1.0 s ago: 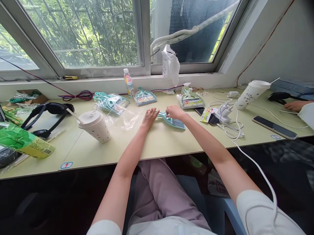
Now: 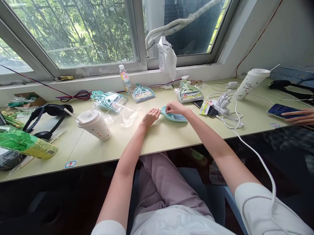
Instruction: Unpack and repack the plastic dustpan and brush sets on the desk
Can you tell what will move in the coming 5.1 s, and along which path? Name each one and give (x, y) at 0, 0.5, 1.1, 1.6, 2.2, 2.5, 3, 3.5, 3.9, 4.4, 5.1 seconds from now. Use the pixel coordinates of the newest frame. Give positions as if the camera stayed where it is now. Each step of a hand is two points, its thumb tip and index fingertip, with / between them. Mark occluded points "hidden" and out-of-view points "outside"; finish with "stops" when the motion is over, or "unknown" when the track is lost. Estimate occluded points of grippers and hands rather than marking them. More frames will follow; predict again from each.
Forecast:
teal plastic dustpan: (172, 116) (173, 117) (171, 119) (160, 111) (155, 108) (155, 109) (153, 108) (152, 107) (152, 101) (156, 102) (160, 103)
teal hand brush: (175, 116) (175, 117) (174, 119) (161, 113) (157, 109) (156, 110) (155, 110) (153, 108) (153, 102) (157, 103) (161, 104)
yellow printed label card: (206, 107) (206, 107) (206, 107) (206, 107) (200, 108) (172, 124) (166, 119) (156, 112) (155, 106) (159, 106) (164, 106)
right hand: (167, 113)/(167, 112) (166, 115)/(166, 114) (165, 115)/(165, 115) (158, 103)/(160, 103) (197, 116)/(195, 112) (180, 130)/(173, 128) (166, 116)/(162, 116) (162, 105)/(162, 98) (158, 108)/(158, 103) (160, 107)/(161, 105) (166, 108)/(167, 104)

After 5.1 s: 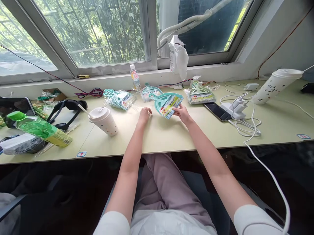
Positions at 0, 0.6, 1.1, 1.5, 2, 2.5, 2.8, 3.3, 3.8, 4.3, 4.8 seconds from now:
teal plastic dustpan: (167, 104) (162, 110) (162, 105) (158, 109) (164, 104) (163, 103) (166, 100) (164, 101) (170, 97) stops
teal hand brush: (168, 104) (163, 110) (163, 105) (159, 110) (165, 105) (164, 104) (166, 101) (165, 102) (171, 98) stops
yellow printed label card: (170, 106) (167, 112) (166, 108) (163, 111) (167, 108) (165, 107) (168, 105) (168, 105) (174, 103) (173, 104) (173, 105)
clear plastic bag: (134, 117) (135, 101) (141, 101) (145, 101) (149, 97) (158, 96) (163, 95) (163, 98) (171, 96) stops
left hand: (149, 116)/(152, 115) (138, 107)/(141, 104) unknown
right hand: (172, 109)/(174, 105) (168, 113)/(168, 109) (166, 110)/(168, 107) (164, 114)/(165, 110) (167, 110)/(170, 108) (166, 109)/(169, 106) (169, 108)/(172, 105) (169, 108)/(171, 106) (173, 104)/(176, 103) (172, 105)/(174, 104) (179, 99)/(178, 104)

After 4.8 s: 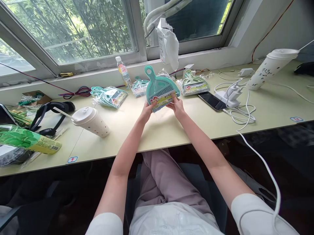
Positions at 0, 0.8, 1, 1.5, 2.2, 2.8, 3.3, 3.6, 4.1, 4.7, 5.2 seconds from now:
yellow printed label card: (163, 99) (162, 98) (162, 99) (164, 98) (169, 96) (165, 99) stops
clear plastic bag: (162, 90) (159, 92) (158, 92) (160, 92) (165, 91) (162, 95) stops
left hand: (158, 101)/(155, 96) (157, 102)/(154, 97) (157, 102)/(154, 97) (159, 103)/(156, 98) (168, 108)/(168, 103) (161, 102)/(160, 100) (159, 102)/(157, 100) (161, 103)/(159, 100) stops
right hand: (171, 92)/(170, 97) (163, 100)/(168, 95) (163, 100)/(168, 95) (163, 99)/(169, 95) (168, 96)/(174, 93) (165, 101)/(170, 96) (164, 103)/(169, 98) stops

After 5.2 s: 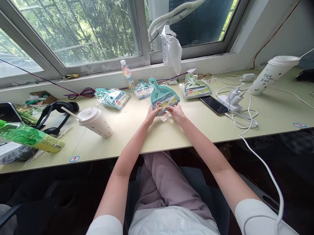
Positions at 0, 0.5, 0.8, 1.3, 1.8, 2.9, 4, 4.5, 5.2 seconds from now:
teal plastic dustpan: (163, 97) (163, 96) (163, 96) (159, 96) (153, 100) (161, 97) hidden (115, 96) (117, 98)
teal hand brush: (164, 99) (164, 98) (164, 98) (160, 97) (154, 101) (162, 98) hidden (117, 97) (118, 99)
yellow printed label card: (166, 103) (166, 103) (167, 103) (161, 101) (157, 104) (162, 104) hidden (122, 99) (123, 101)
clear plastic bag: (164, 100) (164, 99) (164, 99) (160, 98) (154, 101) (161, 98) hidden (115, 97) (117, 99)
left hand: (164, 108)/(161, 103) (164, 108)/(161, 103) (163, 108)/(160, 103) (157, 106)/(155, 101) (149, 108)/(149, 106) (157, 106)/(154, 102) unknown
right hand: (166, 107)/(170, 102) (169, 104)/(170, 102) (171, 104)/(171, 102) (172, 103)/(171, 103) (168, 102)/(167, 103) (171, 102)/(173, 98) (163, 103)/(161, 106) stops

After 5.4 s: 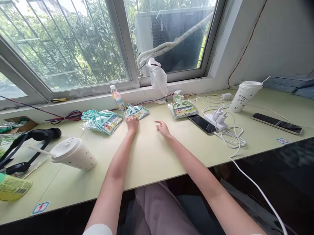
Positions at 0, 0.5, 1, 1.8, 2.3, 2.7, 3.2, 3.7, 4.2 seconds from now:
teal plastic dustpan: (137, 112) (157, 126) (146, 128) (143, 126) (148, 127) (148, 127) (153, 125) (152, 127) (145, 131)
teal hand brush: (138, 113) (158, 126) (148, 128) (145, 126) (149, 127) (149, 127) (155, 125) (153, 127) (147, 131)
yellow printed label card: (140, 114) (160, 129) (149, 133) (149, 130) (153, 131) (154, 132) (158, 128) (157, 130) (175, 118)
clear plastic bag: (137, 113) (157, 128) (144, 131) (141, 131) (143, 135) (141, 135) (127, 124) (94, 144) (94, 144)
left hand: (136, 121)/(139, 122) (154, 131)/(151, 124) (139, 127)/(139, 125) (134, 125)/(135, 123) (134, 124)/(140, 125) (132, 126)/(137, 124) (127, 129)/(130, 126) (133, 126)/(136, 125) (137, 126)/(139, 127)
right hand: (156, 126)/(154, 123) (164, 121)/(166, 121) (158, 128)/(158, 122) (154, 128)/(154, 132) (156, 127)/(159, 123) (155, 127)/(159, 123) (161, 125)/(164, 121) (160, 126)/(162, 122) (174, 114)/(172, 121)

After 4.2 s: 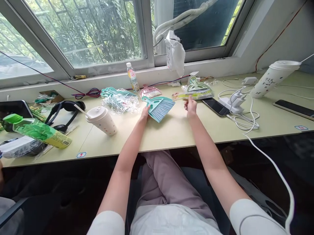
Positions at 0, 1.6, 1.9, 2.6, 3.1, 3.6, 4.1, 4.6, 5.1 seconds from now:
teal plastic dustpan: (158, 108) (159, 111) (156, 115) (170, 115) (170, 116) (171, 116) (168, 112) (156, 104) (156, 105)
teal hand brush: (160, 108) (183, 102) (182, 112) (173, 113) (172, 117) (173, 118) (169, 114) (158, 106) (158, 106)
yellow printed label card: (189, 96) (213, 108) (213, 108) (213, 108) (213, 108) (213, 108) (213, 108) (214, 107) (198, 95)
left hand: (150, 104)/(152, 105) (151, 105)/(152, 106) (146, 110)/(147, 112) (159, 113)/(159, 117) (155, 113)/(159, 111) (157, 111)/(161, 113) (169, 111)/(163, 104) (155, 107)/(150, 103) (154, 106)/(150, 102)
right hand: (188, 93)/(185, 101) (178, 96)/(175, 101) (182, 104)/(184, 105) (172, 108)/(173, 107) (164, 115)/(166, 114) (164, 114)/(166, 113) (175, 102)/(173, 101) (203, 107)/(202, 104) (194, 98)/(194, 92)

